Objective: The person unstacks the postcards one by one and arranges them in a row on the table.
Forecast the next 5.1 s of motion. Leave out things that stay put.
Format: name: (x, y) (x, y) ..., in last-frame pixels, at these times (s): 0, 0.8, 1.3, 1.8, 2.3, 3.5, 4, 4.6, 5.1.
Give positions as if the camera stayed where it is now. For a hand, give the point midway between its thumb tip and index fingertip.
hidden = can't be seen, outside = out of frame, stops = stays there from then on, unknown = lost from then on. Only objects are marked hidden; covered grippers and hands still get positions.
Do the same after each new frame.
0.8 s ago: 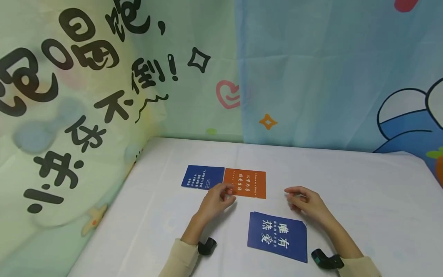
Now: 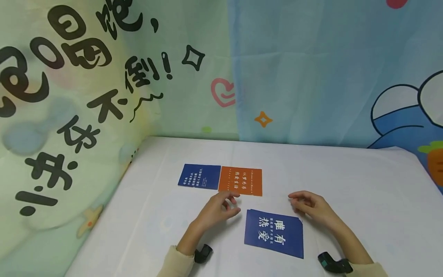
blue postcard with four large white characters: (273, 232) (273, 232) (274, 232) (274, 234) (274, 233) (273, 229) (272, 225) (273, 221) (274, 215)
left hand: (248, 201) (255, 217) (255, 222) (258, 229) (258, 228) (257, 222) (256, 219) (256, 215) (258, 209)
right hand: (296, 196) (300, 222) (300, 222) (300, 222) (300, 221) (301, 219) (300, 213) (302, 209) (305, 204)

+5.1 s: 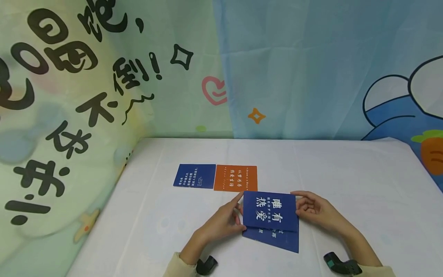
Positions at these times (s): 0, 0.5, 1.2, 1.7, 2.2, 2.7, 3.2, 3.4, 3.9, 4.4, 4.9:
blue postcard with four large white characters: (270, 211) (272, 206) (276, 200) (277, 194) (278, 190) (280, 188) (282, 184) (283, 184) (283, 183) stops
left hand: (253, 206) (257, 202) (261, 197) (263, 193) (264, 191) (266, 189) (267, 186) stops
right hand: (300, 199) (304, 197) (308, 193) (306, 193) (307, 194) (309, 191) (311, 190) (312, 189) stops

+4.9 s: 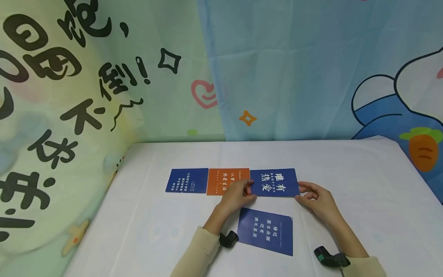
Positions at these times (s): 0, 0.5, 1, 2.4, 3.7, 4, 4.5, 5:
left hand: (262, 187) (262, 186) (263, 186) (257, 192) (251, 217) stops
right hand: (303, 187) (305, 187) (305, 187) (304, 195) (295, 217) stops

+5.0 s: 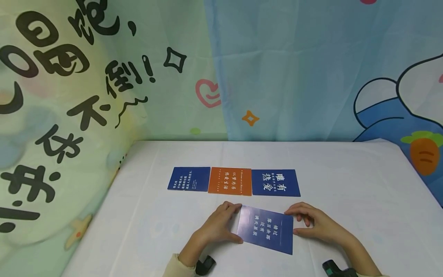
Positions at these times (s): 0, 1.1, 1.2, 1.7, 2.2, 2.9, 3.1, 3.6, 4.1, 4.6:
blue postcard with four lines of small white text: (266, 229) (267, 220) (267, 219) (270, 214) (272, 210) (276, 205) (278, 203) (283, 202) (286, 198) (292, 198)
left hand: (250, 219) (253, 212) (253, 211) (256, 207) (259, 204) (262, 200) (264, 199) (269, 198) (271, 196) (276, 196)
right hand: (295, 218) (296, 211) (297, 210) (300, 206) (305, 201) (311, 201) (313, 199) (315, 201) (316, 201) (322, 201)

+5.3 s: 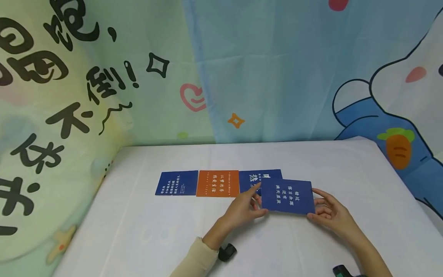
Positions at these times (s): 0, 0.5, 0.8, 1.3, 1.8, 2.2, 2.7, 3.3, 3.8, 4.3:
blue postcard with four lines of small white text: (287, 196) (293, 196) (295, 194) (300, 192) (305, 189) (308, 187) (308, 185) stops
left hand: (272, 194) (278, 193) (280, 193) (283, 191) (287, 189) (290, 188) stops
right hand: (315, 199) (320, 198) (323, 198) (328, 196) (332, 195) (337, 194) (337, 192) stops

